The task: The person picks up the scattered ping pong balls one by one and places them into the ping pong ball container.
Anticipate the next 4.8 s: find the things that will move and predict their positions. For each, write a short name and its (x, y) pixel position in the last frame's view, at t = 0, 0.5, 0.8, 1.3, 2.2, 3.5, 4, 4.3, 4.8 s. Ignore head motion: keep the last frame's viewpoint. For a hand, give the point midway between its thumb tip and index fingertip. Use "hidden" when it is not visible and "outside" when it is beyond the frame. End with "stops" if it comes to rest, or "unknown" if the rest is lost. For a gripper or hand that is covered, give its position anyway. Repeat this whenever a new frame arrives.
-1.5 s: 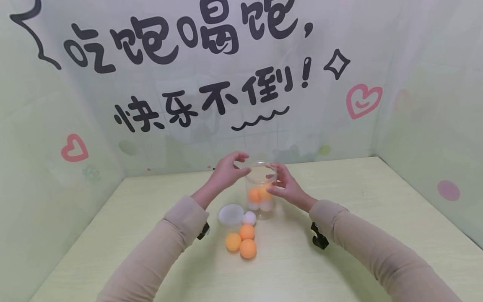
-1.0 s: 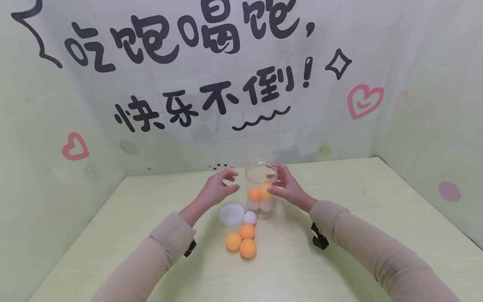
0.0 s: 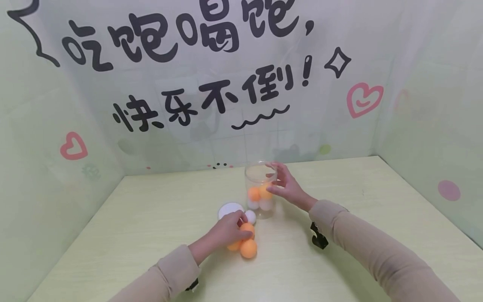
orange ping pong ball: (247, 231) (247, 231) (247, 231) (244, 223) (235, 198) (248, 165) (257, 178) stops
left hand: (242, 230) (243, 230) (243, 229) (240, 221) (232, 195) (245, 162) (249, 164) (247, 165) (236, 177)

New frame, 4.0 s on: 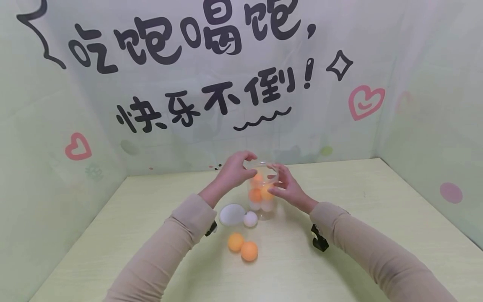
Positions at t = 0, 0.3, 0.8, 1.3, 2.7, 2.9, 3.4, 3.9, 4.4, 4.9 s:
yellow-orange ping pong ball: (236, 242) (236, 242) (236, 242) (236, 242) (234, 232) (237, 224) (238, 200) (241, 186) (244, 176) (250, 170)
left hand: (250, 165) (248, 166) (237, 177) (239, 217) (231, 233) (235, 224) (235, 199) (238, 185) (242, 174) (246, 168)

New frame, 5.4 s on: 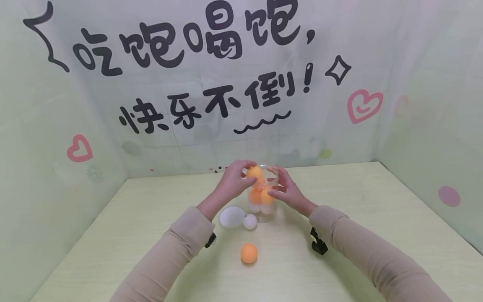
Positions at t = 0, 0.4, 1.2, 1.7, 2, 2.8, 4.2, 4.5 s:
yellow-orange ping pong ball: (254, 174) (258, 191) stops
orange ping pong ball: (249, 253) (249, 253) (249, 253) (250, 257) (248, 258) (242, 218) (242, 174) (249, 171)
left hand: (250, 172) (250, 173) (250, 224) (246, 256) (244, 258) (239, 216) (239, 172) (245, 169)

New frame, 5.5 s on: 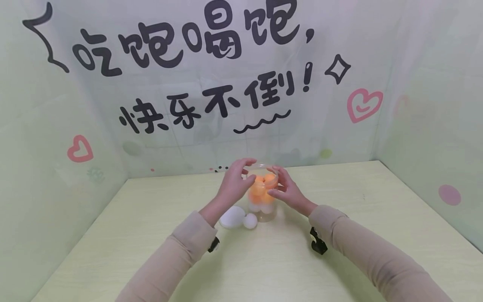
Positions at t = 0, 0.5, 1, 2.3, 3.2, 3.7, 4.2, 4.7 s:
white ping pong ball: (250, 221) (250, 221) (251, 222) (247, 220) (237, 181) (243, 169) (252, 167) (259, 170)
left hand: (249, 169) (233, 186) (246, 224) (244, 220) (234, 180) (239, 168) (248, 166) (252, 169)

